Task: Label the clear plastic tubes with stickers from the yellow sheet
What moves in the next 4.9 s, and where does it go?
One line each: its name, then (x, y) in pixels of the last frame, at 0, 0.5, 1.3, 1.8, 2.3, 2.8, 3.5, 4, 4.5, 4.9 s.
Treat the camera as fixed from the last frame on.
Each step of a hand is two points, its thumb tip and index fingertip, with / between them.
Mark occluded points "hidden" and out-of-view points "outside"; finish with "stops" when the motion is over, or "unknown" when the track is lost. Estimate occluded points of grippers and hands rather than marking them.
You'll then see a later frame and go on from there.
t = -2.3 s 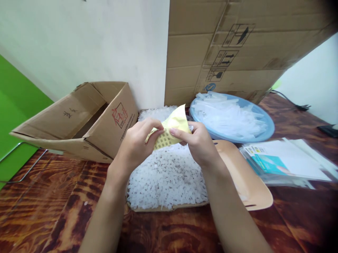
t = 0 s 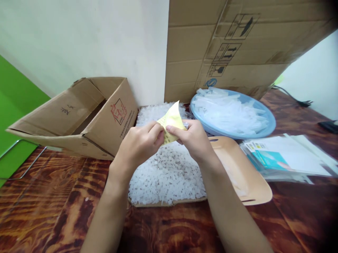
yellow sticker sheet: (171, 124) (162, 158) stops
clear plastic tube: (186, 126) (183, 124) (175, 131) (177, 129) (182, 128) (188, 127) (184, 130) (184, 124) hidden hidden
left hand: (161, 131)/(162, 133) (158, 128)/(160, 129) (171, 134)/(173, 135) (170, 136)/(177, 132) (152, 124)/(154, 124) (173, 125)/(178, 115) (185, 136)/(191, 127) (185, 137)/(193, 131) (180, 164)/(178, 165) (180, 168)/(181, 173)
right hand: (166, 126)/(177, 135) (165, 128)/(179, 129) (173, 132)/(171, 134) (173, 132)/(177, 135) (183, 128)/(182, 135) (205, 100)/(185, 119) (178, 112)/(177, 123) (180, 121)/(178, 120) (224, 124)/(223, 138) (185, 141)/(182, 142)

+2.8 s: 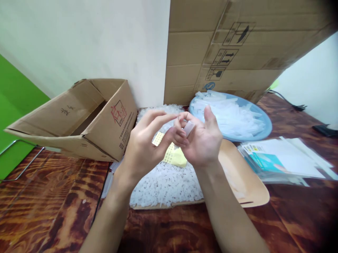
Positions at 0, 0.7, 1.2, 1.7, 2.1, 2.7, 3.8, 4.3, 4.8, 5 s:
clear plastic tube: hidden hidden hidden hidden hidden (174, 138) (157, 123) (155, 125) (140, 121) (143, 121)
left hand: (173, 127)/(178, 117) (185, 137)/(190, 129) (184, 138)/(192, 133) (179, 166)/(177, 167) (179, 170)/(180, 175) (153, 147)/(157, 147) (151, 124)/(147, 119) (151, 119)/(147, 117) (132, 102)/(141, 111) (137, 107)/(142, 114)
right hand: (205, 103)/(185, 121) (178, 114)/(176, 125) (180, 122)/(178, 122) (222, 127)/(222, 141) (184, 142)/(181, 144) (170, 140)/(173, 136) (177, 127)/(165, 135) (170, 132)/(158, 140) (155, 140)/(147, 142) (164, 139)/(153, 138)

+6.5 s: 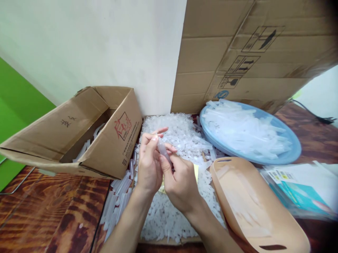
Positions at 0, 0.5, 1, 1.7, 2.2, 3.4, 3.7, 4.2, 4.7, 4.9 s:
yellow sticker sheet: (164, 185) (164, 185) (164, 185) (164, 185) (164, 185) (183, 168) (173, 140) (177, 142) (188, 152) (186, 147)
clear plastic tube: (163, 150) (175, 139) (187, 146) (184, 154) (180, 153) (208, 137) (207, 131) (214, 140) (219, 155) (224, 156)
left hand: (158, 135)/(160, 143) (162, 136)/(169, 133) (183, 153)/(185, 145) (183, 160)/(190, 153) (183, 158)/(184, 148) (177, 174)/(183, 167) (169, 150)/(166, 135) (169, 152)/(170, 133) (178, 163)/(185, 144) (181, 168)/(188, 146)
right hand: (162, 156)/(158, 164) (193, 142)/(192, 126) (196, 149)/(200, 141) (187, 145)/(188, 166) (187, 145)/(190, 170) (211, 137)/(214, 135) (211, 137)/(212, 128) (202, 149)/(208, 138) (187, 163)/(188, 166) (190, 158)/(187, 158)

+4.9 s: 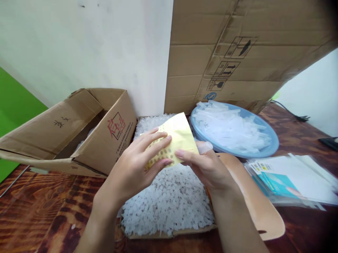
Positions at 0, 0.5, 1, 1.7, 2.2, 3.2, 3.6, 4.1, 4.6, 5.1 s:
yellow sticker sheet: (173, 142) (175, 138) (175, 139) (174, 140) (173, 140) (169, 139) (161, 134) (161, 135) (161, 136) (163, 141)
clear plastic tube: (204, 147) (202, 149) (200, 149) (196, 152) (197, 150) (194, 150) (176, 156) (176, 156) (177, 155) (189, 153)
left hand: (168, 161)/(173, 140) (171, 154)/(173, 149) (169, 151)/(171, 149) (165, 150)/(168, 150) (162, 150)/(165, 152) (163, 152)/(164, 155) (170, 157)/(171, 161) (170, 156)/(171, 159) (171, 155)/(175, 148) (148, 149)/(160, 137)
right hand: (175, 151)/(173, 152) (173, 150)/(168, 149) (171, 148)/(167, 149) (170, 148)/(173, 157) (172, 146)/(173, 155) (168, 147)/(168, 154) (170, 157)/(171, 161) (171, 157)/(172, 160) (169, 155)/(168, 159) (187, 138)/(172, 152)

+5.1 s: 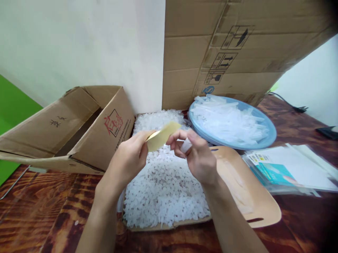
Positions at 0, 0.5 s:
yellow sticker sheet: (161, 136) (155, 132)
clear plastic tube: (186, 145) (219, 136)
right hand: (183, 131)/(169, 146) (224, 120)/(216, 138)

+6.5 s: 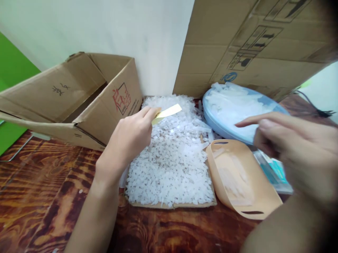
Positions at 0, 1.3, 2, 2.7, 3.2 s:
yellow sticker sheet: (165, 113) (170, 123) (175, 126) (174, 168) (174, 168)
left hand: (148, 121)/(160, 111) (155, 129)/(168, 120) (153, 135)/(169, 125) (147, 142)/(147, 143) (166, 107)/(172, 110)
right hand: (251, 126)/(236, 133) (184, 149)/(177, 150) (204, 125)/(200, 135) (222, 117)/(219, 121) (194, 122)/(193, 138)

